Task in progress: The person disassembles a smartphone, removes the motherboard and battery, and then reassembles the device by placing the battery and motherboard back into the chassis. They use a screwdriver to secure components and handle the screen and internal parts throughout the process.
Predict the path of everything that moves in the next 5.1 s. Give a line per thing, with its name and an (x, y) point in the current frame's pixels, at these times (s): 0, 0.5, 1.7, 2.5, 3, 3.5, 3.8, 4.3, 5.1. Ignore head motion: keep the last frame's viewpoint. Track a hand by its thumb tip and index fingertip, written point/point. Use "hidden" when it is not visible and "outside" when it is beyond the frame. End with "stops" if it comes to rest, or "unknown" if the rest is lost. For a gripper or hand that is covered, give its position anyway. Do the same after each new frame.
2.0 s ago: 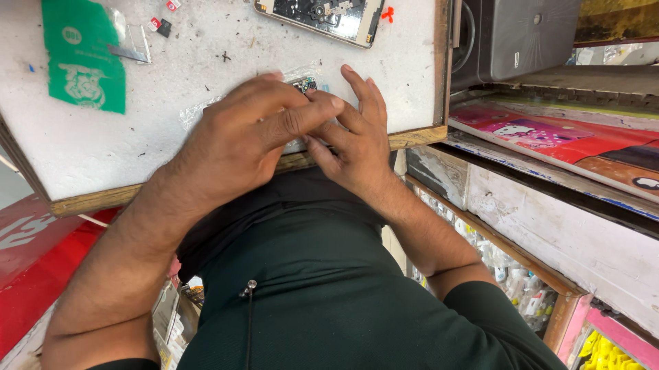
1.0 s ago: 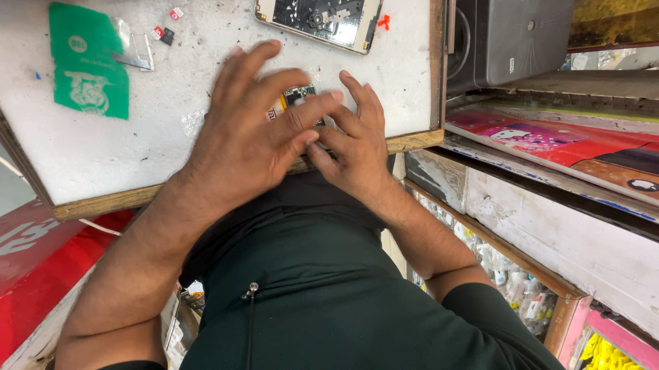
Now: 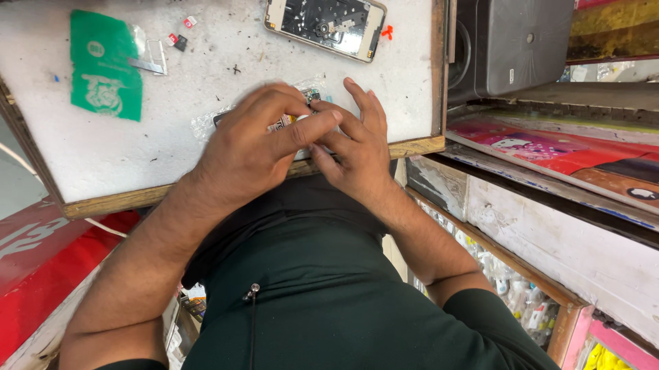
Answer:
red screwdriver with white cap: hidden (201, 36) (256, 107) (263, 123) (322, 168) (315, 153) stops
left hand: (308, 130)/(342, 116) (229, 43)/(182, 0) (273, 118)/(246, 73) (280, 133)/(262, 96) (325, 171)/(360, 169) (314, 153)/(350, 137) (316, 149)/(353, 143) (321, 157)/(356, 147) (315, 156)/(352, 150)
right hand: (312, 148)/(308, 131) (318, 143)/(313, 133) (330, 140)/(311, 131) (317, 139)/(312, 131) stops

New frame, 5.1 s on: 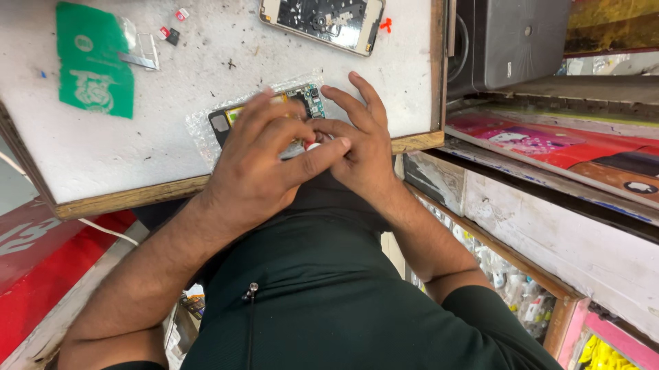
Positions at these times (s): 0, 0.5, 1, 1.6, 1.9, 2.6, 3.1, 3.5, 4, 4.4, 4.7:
red screwdriver with white cap: (311, 145) (262, 115) (129, 58) (154, 45) (153, 58) (158, 75) (281, 85) (297, 94) (309, 98) (317, 92) (318, 90)
small black motherboard cover plate: (339, 21) (339, 21) (339, 21) (339, 21) (339, 21) (352, 30) (319, 106) (319, 114) stops
left hand: (312, 152)/(351, 147) (267, 123)/(261, 89) (151, 67)/(124, 50) (165, 57)/(150, 40) (167, 64)/(153, 46) (186, 70)/(175, 58) (308, 99)/(307, 78) (315, 106)/(309, 85) stops
right hand: (316, 138)/(316, 126) (327, 136)/(319, 125) (364, 125)/(354, 131) (357, 115)/(348, 120) (365, 35)/(359, 8) (357, 43)/(367, 32) (331, 122)/(332, 105) (337, 126)/(338, 115) (327, 133)/(326, 119) (326, 132)/(327, 113) (326, 132)/(328, 112)

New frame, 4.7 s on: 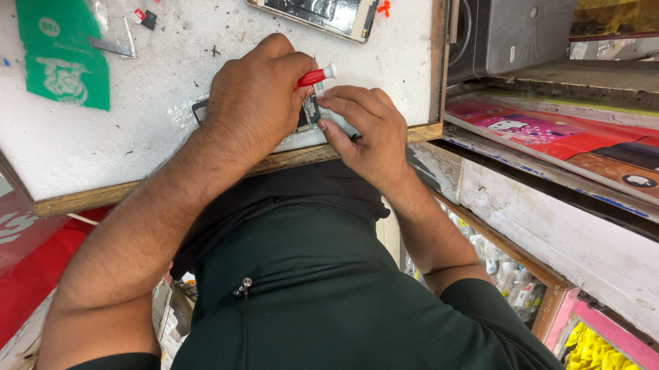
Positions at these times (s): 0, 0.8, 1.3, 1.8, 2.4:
red screwdriver with white cap: (311, 78) (294, 42) (294, 41) (169, 41) outside
left hand: (310, 92)/(305, 71) (303, 73)/(286, 59) (303, 62)/(290, 42) (203, 44)/outside (210, 2)/outside
right hand: (320, 123)/(321, 102) (319, 122)/(316, 89) (316, 121)/(311, 96) stops

